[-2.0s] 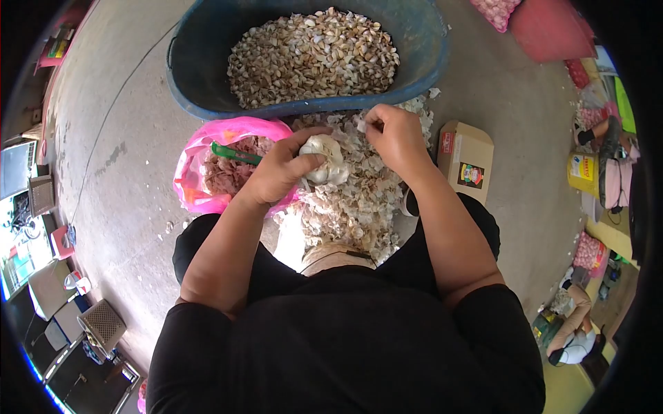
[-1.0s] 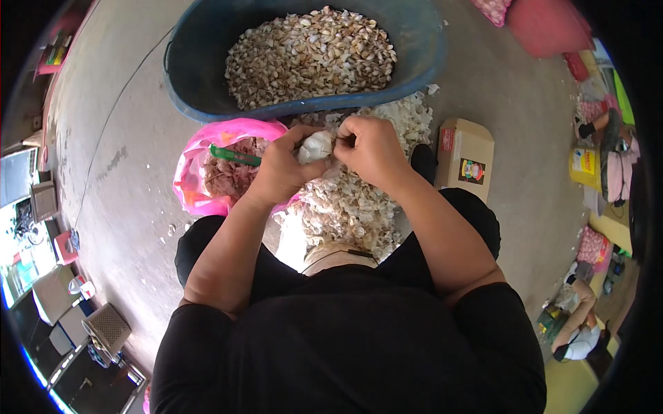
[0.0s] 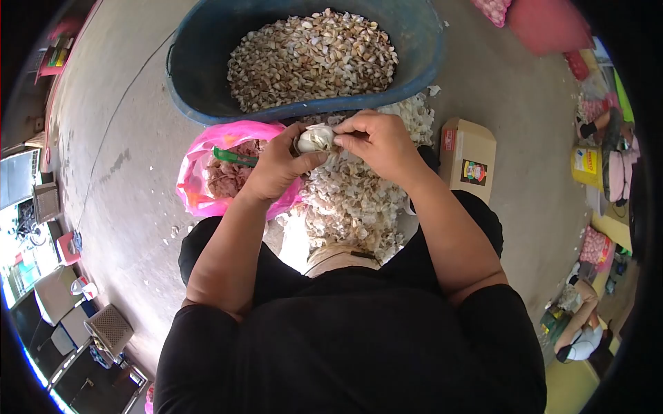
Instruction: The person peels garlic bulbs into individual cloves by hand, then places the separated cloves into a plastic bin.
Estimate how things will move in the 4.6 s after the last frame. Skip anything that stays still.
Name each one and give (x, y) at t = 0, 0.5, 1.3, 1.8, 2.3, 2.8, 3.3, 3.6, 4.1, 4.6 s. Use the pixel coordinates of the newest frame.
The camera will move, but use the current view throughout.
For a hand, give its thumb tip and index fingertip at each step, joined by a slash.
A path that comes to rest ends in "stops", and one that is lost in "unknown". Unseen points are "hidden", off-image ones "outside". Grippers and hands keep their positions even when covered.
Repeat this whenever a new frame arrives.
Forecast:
white garlic bulb: (316, 140) (319, 153) (326, 141) (331, 145) (329, 137) (322, 149) (315, 142) (307, 160) (314, 160) (314, 164)
small cluster of garlic cloves: hidden hidden hidden hidden hidden hidden (330, 121) (340, 121) (350, 133) (338, 129)
left hand: (325, 157)/(319, 129) (332, 173)/(323, 143) (330, 152)/(324, 131) (311, 134)/(323, 126) (321, 131)/(325, 124) (311, 128)/(323, 131) (291, 117)/(310, 121) (311, 128)/(318, 127) (335, 154)/(327, 138) (327, 159)/(328, 121)
right hand: (341, 142)/(338, 132) (343, 151)/(342, 147) (334, 131)/(338, 133) (347, 118)/(341, 130) (341, 123)/(346, 113) (322, 140)/(332, 147) (331, 123)/(330, 118) (346, 116)/(340, 119) (348, 143)/(350, 130) (341, 138)/(350, 131)

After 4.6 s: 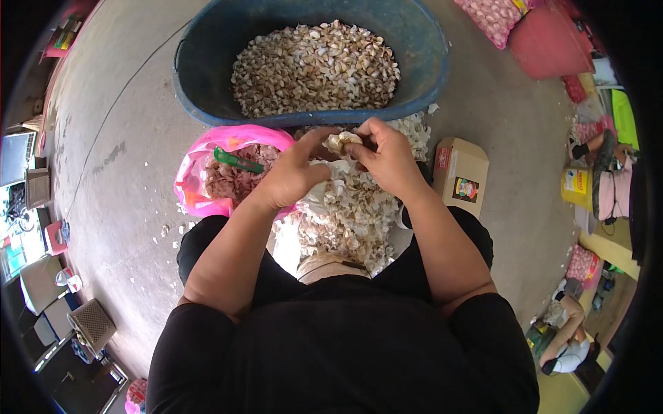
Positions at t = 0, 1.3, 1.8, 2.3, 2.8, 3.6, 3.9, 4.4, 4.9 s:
white garlic bulb: (321, 174) (321, 187) (318, 181) (318, 169) (311, 158) (307, 152) (297, 154) (285, 151) (320, 154)
small cluster of garlic cloves: (346, 142) (353, 145) (364, 135) (348, 160) hidden hidden hidden (357, 93) hidden
left hand: (334, 170)/(337, 133) (332, 147)/(342, 147) (328, 143)/(337, 143) (333, 173)/(325, 147) (320, 165)/(311, 150) (316, 150)/(311, 143) (308, 147)/(304, 142) (298, 143)/(296, 145) (324, 147)/(321, 136)
right hand: (348, 150)/(357, 144) (357, 145)/(351, 148) (362, 136)/(357, 137) (342, 140)/(334, 146) (325, 128)/(320, 137) (329, 131)/(322, 137) (318, 152)/(313, 144) (373, 87)/(360, 87) (332, 138)/(335, 142)

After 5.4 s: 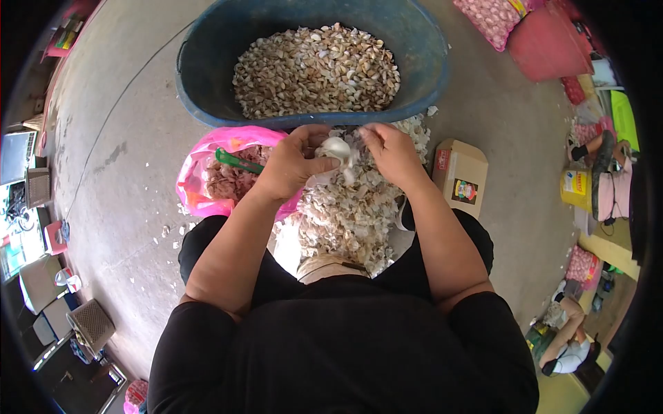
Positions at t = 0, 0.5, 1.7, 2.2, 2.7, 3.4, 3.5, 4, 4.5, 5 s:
white garlic bulb: (333, 153) (332, 153) (331, 144) (328, 147) (345, 142) (330, 143) (338, 145) (362, 147) (330, 159) (330, 158)
left hand: (337, 159)/(331, 137) (313, 126)/(334, 141) (322, 125)/(325, 129) (336, 150)/(335, 135) (341, 145)/(337, 141) (330, 140)/(322, 132) (330, 140)/(327, 136) (355, 154)/(357, 141) (336, 135)/(341, 135) (341, 146)/(343, 145)
right hand: (359, 139)/(360, 133) (322, 149)/(337, 149) (348, 114)/(338, 129) (336, 141)/(340, 142) (353, 124)/(346, 130) (336, 150)/(340, 139) (340, 153)/(343, 139) (362, 155)/(364, 148) (362, 147)/(347, 132) (343, 163)/(354, 155)

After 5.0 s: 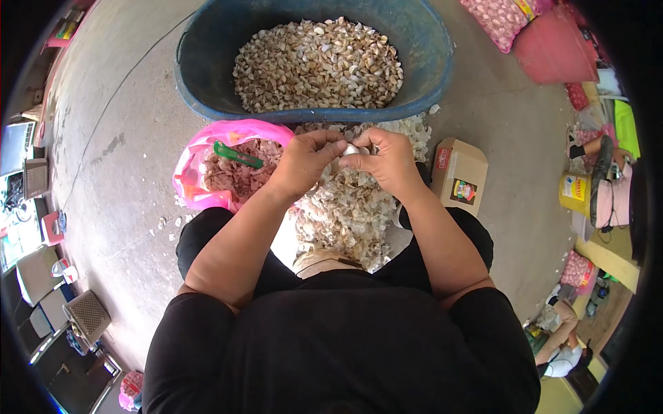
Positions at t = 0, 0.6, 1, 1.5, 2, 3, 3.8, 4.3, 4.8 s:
white garlic bulb: (329, 155) (327, 156) (327, 153) (345, 155) (335, 136) (323, 143) (321, 147) (302, 140) (280, 132)
left hand: (342, 144)/(344, 143) (326, 127)/(336, 127) (322, 127)/(332, 126) (344, 152)/(335, 137) (318, 120)/(333, 124) (339, 134)/(338, 126) (339, 145)/(332, 137) (339, 139)/(339, 144) (277, 116)/(285, 111)
right hand: (343, 161)/(354, 153) (345, 145)/(349, 140) (346, 151)/(352, 154) (362, 125)/(343, 136) (329, 142)/(336, 130) (362, 126)/(346, 128) (353, 141)/(348, 134) (345, 158)/(342, 150) (361, 149)/(361, 146)

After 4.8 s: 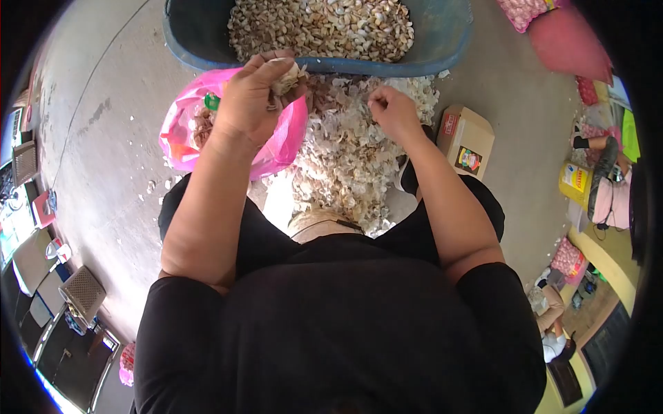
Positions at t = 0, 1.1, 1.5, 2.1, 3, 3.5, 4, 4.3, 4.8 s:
white garlic bulb: (285, 78) (244, 117) (264, 191) (328, 302) (328, 251) (349, 170) (350, 151) (344, 153) (365, 134)
left hand: (282, 59)/(291, 54) (242, 98)/(254, 88) (264, 167)/(278, 156) (341, 304)/(351, 286) (301, 225)/(317, 212) (322, 126)/(358, 152) (337, 120)/(354, 138) (329, 110)/(353, 131) (348, 111)/(366, 107)
right hand: (372, 105)/(371, 101) (354, 128)/(352, 121) (366, 154)/(361, 146) (359, 312)/(352, 295) (333, 280)/(350, 240) (349, 180)/(372, 172) (362, 143)/(367, 150) (384, 134)/(381, 141) (406, 98)/(394, 107)

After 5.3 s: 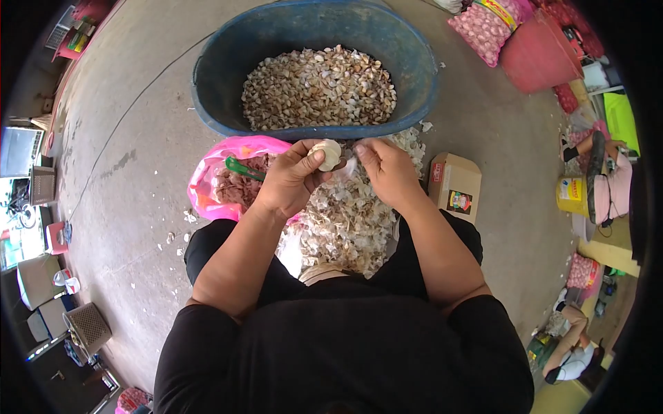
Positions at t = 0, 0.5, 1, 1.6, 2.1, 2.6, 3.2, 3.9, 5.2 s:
white garlic bulb: (325, 155) (338, 158) (339, 163) (334, 171) (339, 159) (340, 159) (342, 170) (332, 164) (353, 152)
left hand: (318, 149)/(328, 142) (343, 172)/(339, 148) (321, 148)/(342, 165) (324, 149)/(344, 165) (340, 153)/(346, 160) (337, 169)/(334, 162) (342, 171)/(346, 160) (331, 158)/(335, 155) (345, 151)/(349, 144)
right hand: (358, 150)/(362, 146) (343, 154)/(341, 147) (328, 167)/(344, 156) (369, 132)/(349, 150) (337, 166)/(338, 151) (345, 166)/(344, 164) (350, 172)/(351, 175) (346, 174)/(350, 178) (349, 164)/(350, 172)

